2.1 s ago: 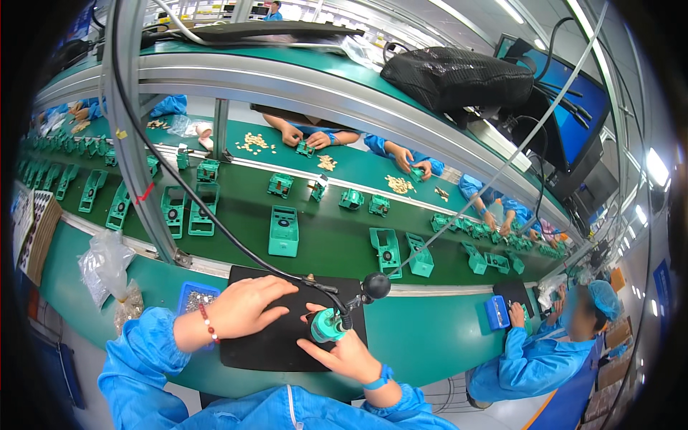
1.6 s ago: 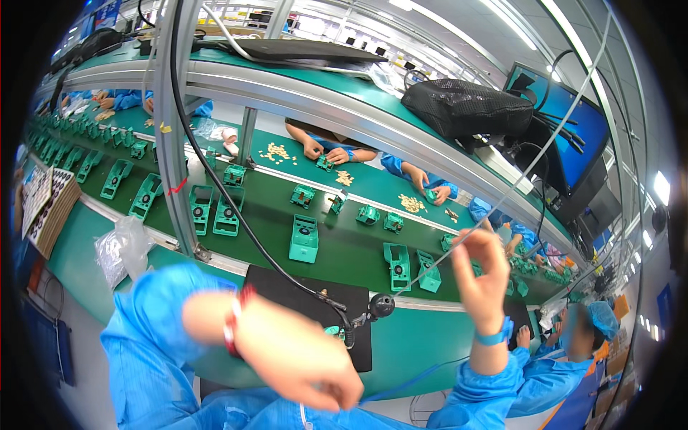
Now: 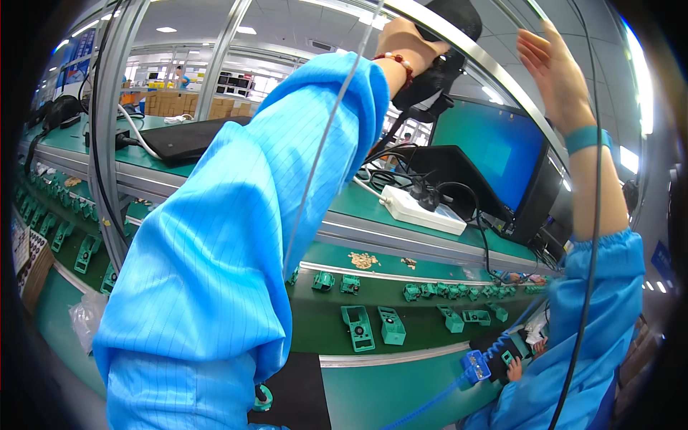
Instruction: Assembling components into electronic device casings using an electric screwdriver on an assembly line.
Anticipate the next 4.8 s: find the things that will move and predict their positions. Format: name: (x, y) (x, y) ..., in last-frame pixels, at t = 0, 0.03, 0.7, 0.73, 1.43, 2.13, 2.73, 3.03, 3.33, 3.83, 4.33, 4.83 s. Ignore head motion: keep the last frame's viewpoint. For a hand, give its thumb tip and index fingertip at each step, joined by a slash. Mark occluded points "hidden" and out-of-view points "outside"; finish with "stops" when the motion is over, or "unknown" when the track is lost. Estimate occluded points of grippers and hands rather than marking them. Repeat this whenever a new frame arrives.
black bag with straps: (439, 48) (441, 46) (447, 89) (446, 88) (471, 60) (574, 79) (405, 150) (348, 145) (330, 162) (343, 189) stops
left hand: (445, 46)/(420, 35) (451, 49)/(425, 39) (466, 73)/(442, 55) (466, 75)/(441, 56) (430, 134)/(448, 119) (516, 142)/(490, 143) (335, 133)/(349, 150) (308, 129)/(310, 140) (289, 144)/(275, 139) (256, 166)/(263, 158) outside unknown
right hand: (534, 29)/(528, 30) (524, 20)/(514, 24) (454, 18)/(460, 43) (454, 21)/(460, 46) (507, 22)/(507, 36) (634, 72)/(626, 65) (509, 140)/(487, 127) (407, 143)/(398, 143) (374, 169)/(366, 175) (341, 198)/(352, 195) outside outside

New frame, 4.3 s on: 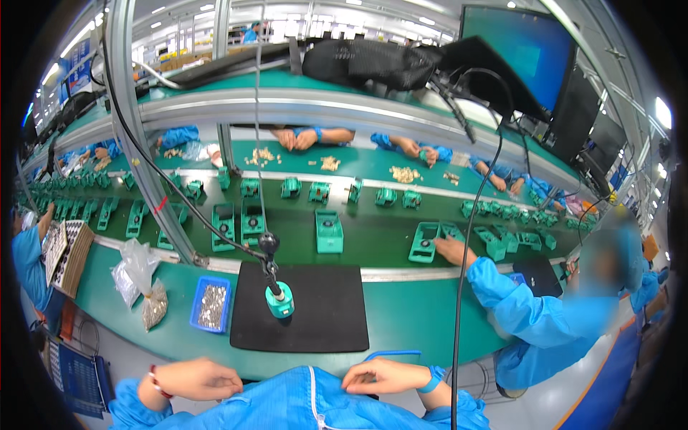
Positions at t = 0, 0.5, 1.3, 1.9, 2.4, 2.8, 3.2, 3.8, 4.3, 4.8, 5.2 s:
green and black electric screwdriver: (279, 300) (279, 300) (279, 300) (279, 300) (279, 300) (279, 300) (256, 311) (347, 248) (322, 251) (336, 238) (314, 258)
green plastic device casing: (222, 227) (222, 227) (222, 227) (222, 227) (222, 227) (222, 227) (222, 227) (240, 221) (224, 202) (249, 291) (251, 324)
left hand: (234, 395)/(238, 392) outside (255, 338)/(253, 327) (264, 327)/(263, 305) (261, 319)/(258, 302) (261, 317)/(259, 296) (252, 312)/(250, 286) (244, 211)/(235, 213) (216, 198)/(214, 201) (262, 361)/(261, 336) (271, 382)/(263, 357)
right hand: (354, 391)/(345, 387) outside (361, 305)/(365, 293) (348, 302)/(356, 287) (344, 302)/(350, 290) (333, 289)/(342, 266) (246, 338)/(243, 283) (321, 249)/(342, 233) (296, 262)/(310, 237) (310, 244)/(318, 233) (286, 268)/(295, 255)

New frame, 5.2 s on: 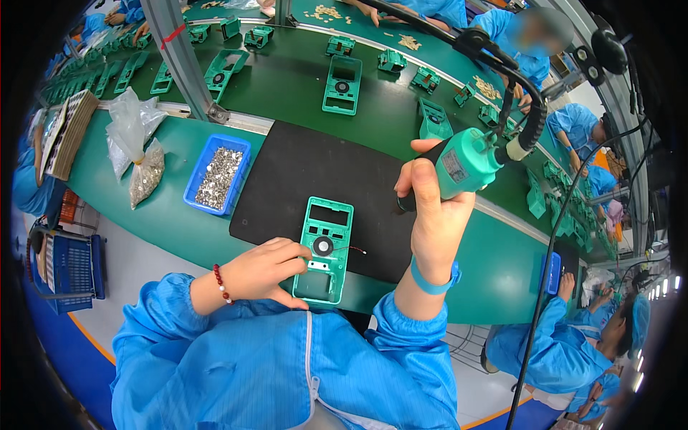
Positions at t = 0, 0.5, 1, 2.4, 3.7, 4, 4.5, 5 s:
green and black electric screwdriver: (457, 164) (434, 204) (405, 198) (404, 161) (377, 217) (370, 220) (374, 232) (389, 216)
left hand: (303, 310)/(299, 273) (300, 308)/(307, 272) (290, 258)/(311, 235) (245, 185)/(244, 182) (326, 253)/(325, 239) (329, 254)/(327, 240) (334, 255)/(333, 241) (233, 168)/(235, 158)
right hand: (404, 164)/(418, 146) (372, 207)/(397, 180) (354, 224)/(393, 160) (368, 186)/(380, 157) (380, 261)/(353, 213) (376, 262)/(346, 211) (362, 261)/(356, 214) (366, 230)/(371, 210)

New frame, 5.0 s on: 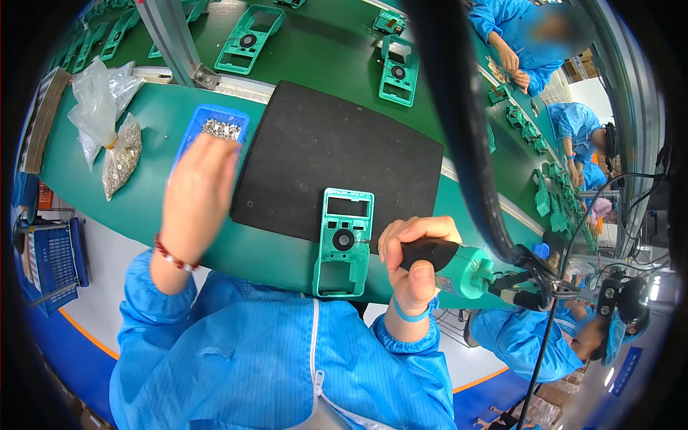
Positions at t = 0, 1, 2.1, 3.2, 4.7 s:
green and black electric screwdriver: (451, 266) (425, 243) (447, 254) (433, 288) (405, 247)
left hand: (232, 159)/(233, 146) (315, 268)/(322, 256) (332, 264)/(338, 250) (308, 213)/(301, 175) (330, 263)/(334, 253)
right hand: (417, 270)/(409, 229) (386, 247)/(386, 216) (412, 262)/(403, 217) (400, 299)/(396, 247) (362, 252)/(372, 222)

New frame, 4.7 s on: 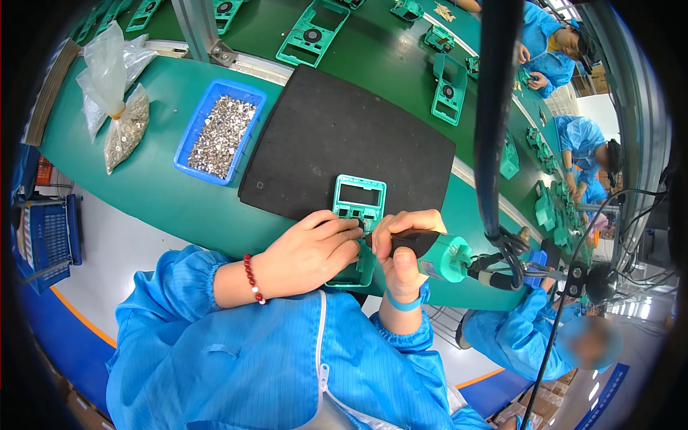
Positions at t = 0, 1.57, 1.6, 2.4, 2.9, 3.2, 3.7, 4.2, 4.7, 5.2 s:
green and black electric screwdriver: (433, 253) (445, 292) (446, 291) (447, 281) (446, 282) (445, 283) (444, 284) (418, 243) (396, 224) (388, 218)
green plastic device casing: (355, 231) (355, 231) (355, 231) (355, 231) (355, 231) (355, 231) (355, 231) (347, 225) stops
left hand: (345, 261)/(351, 251) (334, 260)/(342, 240) (333, 260)/(342, 241) (332, 254)/(334, 244) (328, 247)/(329, 238) (327, 248)/(328, 240) (327, 252)/(326, 240) (311, 291)/(314, 274) (304, 285)/(306, 279) (313, 288)/(305, 277)
right hand: (392, 254)/(399, 224) (408, 334)/(393, 253) (407, 332)/(392, 253) (409, 322)/(393, 241) unknown

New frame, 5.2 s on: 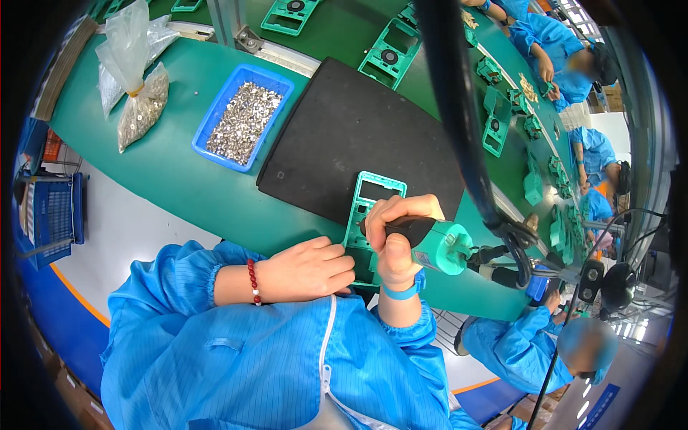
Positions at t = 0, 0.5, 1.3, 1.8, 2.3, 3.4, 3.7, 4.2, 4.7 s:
green and black electric screwdriver: (432, 241) (398, 239) (472, 210) (448, 201) (445, 202) (458, 203) (468, 224) (464, 225) (466, 246)
green plastic device casing: (372, 229) (357, 227) (440, 109) (456, 92) stops
green plastic device casing: (291, 12) (291, 12) (291, 12) (291, 12) (301, 16) (347, 212) stops
left hand: (342, 289)/(336, 278) (334, 287)/(319, 274) (408, 141)/(400, 122) (422, 91)/(426, 75) (316, 21)/(304, 15) (293, 255)/(322, 232) (212, 119)/(210, 110) (221, 122)/(220, 117) (327, 219)/(331, 211)
right hand: (383, 243)/(392, 211) (342, 250)/(355, 204) (443, 187)/(471, 185) (419, 182)/(448, 178) (417, 185)/(444, 177) (415, 181)/(450, 166) (413, 203)/(445, 184) (422, 207)/(442, 184) (416, 241)/(422, 195)

